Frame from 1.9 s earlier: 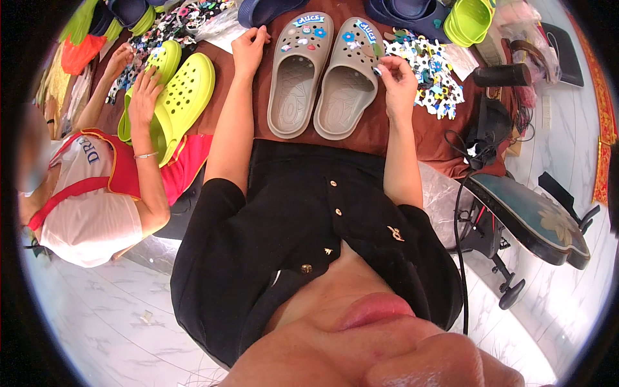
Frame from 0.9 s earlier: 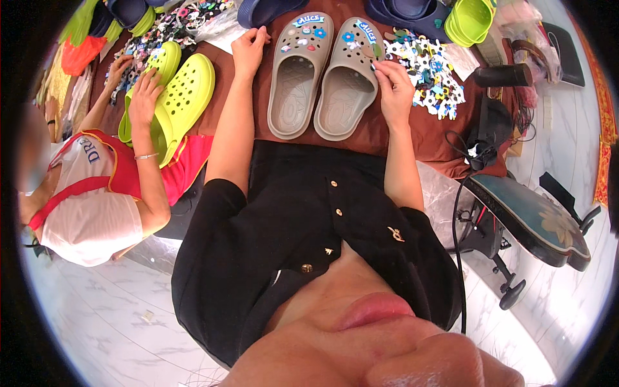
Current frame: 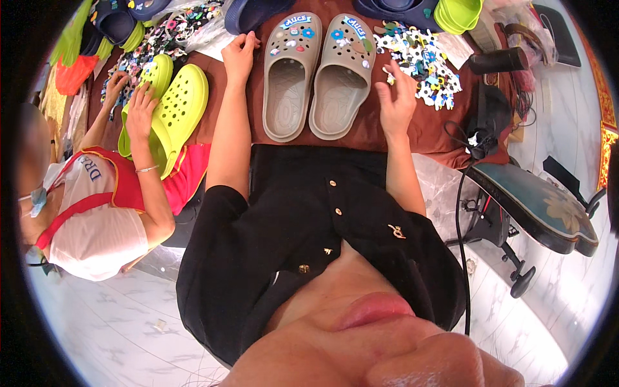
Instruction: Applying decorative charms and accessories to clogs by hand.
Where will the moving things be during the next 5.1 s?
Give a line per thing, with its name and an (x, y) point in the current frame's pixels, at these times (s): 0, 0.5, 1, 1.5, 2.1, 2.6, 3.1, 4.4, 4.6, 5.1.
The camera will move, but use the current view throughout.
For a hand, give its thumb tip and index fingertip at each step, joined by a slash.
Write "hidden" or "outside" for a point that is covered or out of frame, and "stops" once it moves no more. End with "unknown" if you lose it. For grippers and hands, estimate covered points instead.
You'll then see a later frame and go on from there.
gray clog with charms: (290, 77) (290, 77) (290, 77) (290, 77) (290, 77) (290, 77) (290, 77) (290, 77) (290, 77) (286, 60)
small white charm: hidden hidden hidden (369, 44) (342, 48) (344, 49) (345, 54) (338, 54) (338, 54) (332, 53)
left hand: (254, 33)/(256, 42) (252, 33)/(255, 41) (254, 33)/(257, 42) (256, 31)/(258, 39) (258, 31)/(261, 39) (259, 31)/(262, 39) (259, 31)/(261, 39) (255, 34)/(258, 42) (245, 45)/(253, 53) (321, 94)/(321, 79)
right hand: (376, 83)/(393, 64) (424, 83)/(429, 75) (382, 53)/(383, 47) (373, 51)/(372, 43) (348, 54)/(347, 46) (354, 52)/(347, 47) (347, 76)/(342, 53) (393, 93)/(399, 83) (388, 94)/(393, 86) (383, 94)/(384, 88)

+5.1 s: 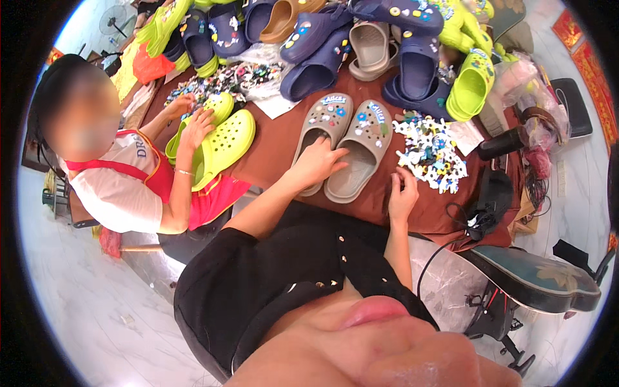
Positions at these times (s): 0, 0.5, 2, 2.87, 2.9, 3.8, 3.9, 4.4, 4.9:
gray clog with charms: (322, 131) (338, 117) (463, 26) (441, 31) stops
gray clog with charms: (360, 151) (378, 143) (487, 43) (480, 45) stops
navy clog with charms: (315, 34) (315, 34) (315, 34) (313, 35) (317, 34) (292, 41) (289, 46) (294, 151) (306, 158)
navy clog with charms: (398, 13) (398, 13) (398, 13) (398, 13) (398, 13) (371, 23) (359, 28) (335, 139) (336, 136)
small white charm: (359, 132) (373, 116) hidden hidden hidden hidden hidden hidden hidden
left hand: (344, 166)/(347, 153) (357, 143)/(351, 142) (470, 81)/(466, 72) (303, 21)/(302, 15) (309, 21)/(308, 14) outside outside (269, 121)/(269, 133) (267, 139)/(274, 144)
right hand: (397, 176)/(399, 170) (394, 174)/(396, 168) (397, 177)/(397, 172) (400, 178)/(400, 175) (401, 178)/(401, 175) (398, 178)/(398, 174) (397, 178)/(398, 173) (344, 208)/(373, 165) (369, 182)/(389, 157)

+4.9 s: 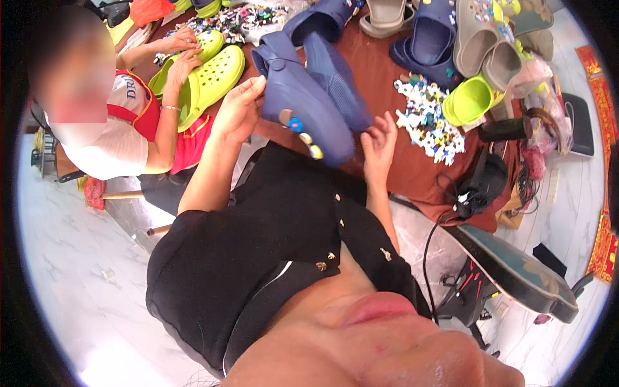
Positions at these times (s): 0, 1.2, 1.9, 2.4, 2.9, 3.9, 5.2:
navy clog with charms: (302, 102) (411, 121) (356, 137) (345, 110) (347, 112) (357, 112) (357, 112)
navy clog with charms: (337, 82) (340, 72) (305, 85) (303, 89) (307, 90) (313, 104) (313, 104)
blue Alice name charm: hidden hidden (316, 44) (312, 50) (316, 55) (313, 64) (313, 64)
blue Alice name charm: hidden (411, 187) (402, 145) (374, 85) (375, 83) (379, 81) (379, 81)
left hand: (263, 79)/(269, 85) (350, 106)/(321, 59) (298, 69)/(320, 60) (288, 98)/(296, 81) (333, 124)/(343, 109) (300, 92)/(300, 89) (303, 68)/(299, 72)
right hand: (363, 138)/(387, 116) (441, 176)/(440, 157) (402, 100)/(407, 81) (392, 120)/(395, 114) (385, 140)/(385, 135) (405, 161)/(409, 155) (396, 129)/(400, 121)

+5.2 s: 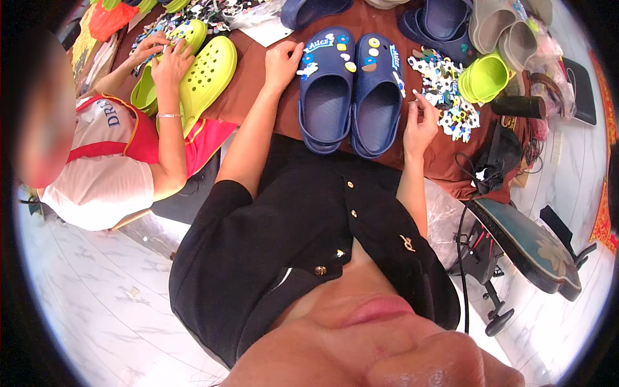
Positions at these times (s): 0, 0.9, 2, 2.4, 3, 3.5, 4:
blue Alice name charm: (320, 43) (322, 39) (314, 58) (311, 64) (288, 40) hidden hidden
left hand: (303, 46)/(298, 49) (331, 45)/(318, 36) (328, 37)/(316, 31) (318, 32)/(310, 31) (293, 28)/(294, 28) (390, 104)/(392, 100) (396, 94)/(404, 76)
right hand: (414, 105)/(417, 97) (404, 106)/(406, 100) (402, 104)/(404, 99) (414, 69)/(414, 64) (403, 46)/(408, 48) (415, 55)/(421, 51) (444, 66)/(450, 64)

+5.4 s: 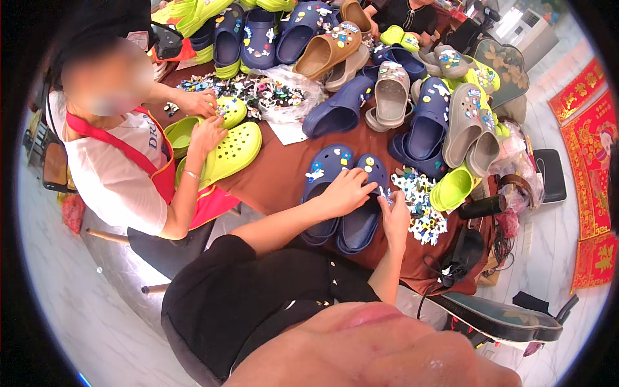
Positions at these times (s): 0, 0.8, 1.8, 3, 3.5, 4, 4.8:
navy clog with charms: (362, 205) (362, 205) (362, 207) (362, 208) (361, 209) (360, 221) (364, 215)
left hand: (367, 200)/(380, 185) (360, 199)/(373, 187) stops
right hand: (383, 198)/(392, 198) (383, 198)/(387, 199) (401, 208)/(403, 203) (388, 178)/(388, 176) (372, 181)/(368, 174) (368, 175)/(363, 171) (371, 177)/(374, 177)

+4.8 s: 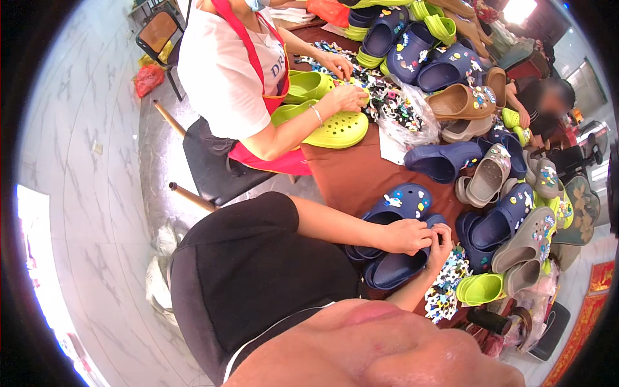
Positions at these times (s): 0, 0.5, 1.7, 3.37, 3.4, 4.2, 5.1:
left hand: (416, 250)/(424, 242) (416, 251)/(420, 243) (418, 252)/(419, 248) (391, 262)/(398, 253) stops
right hand: (432, 232)/(434, 234) (440, 232)/(439, 231) (437, 229)/(440, 232) (423, 234)/(430, 235) (423, 234)/(430, 236) (452, 246)/(453, 247) (424, 212)/(432, 211)

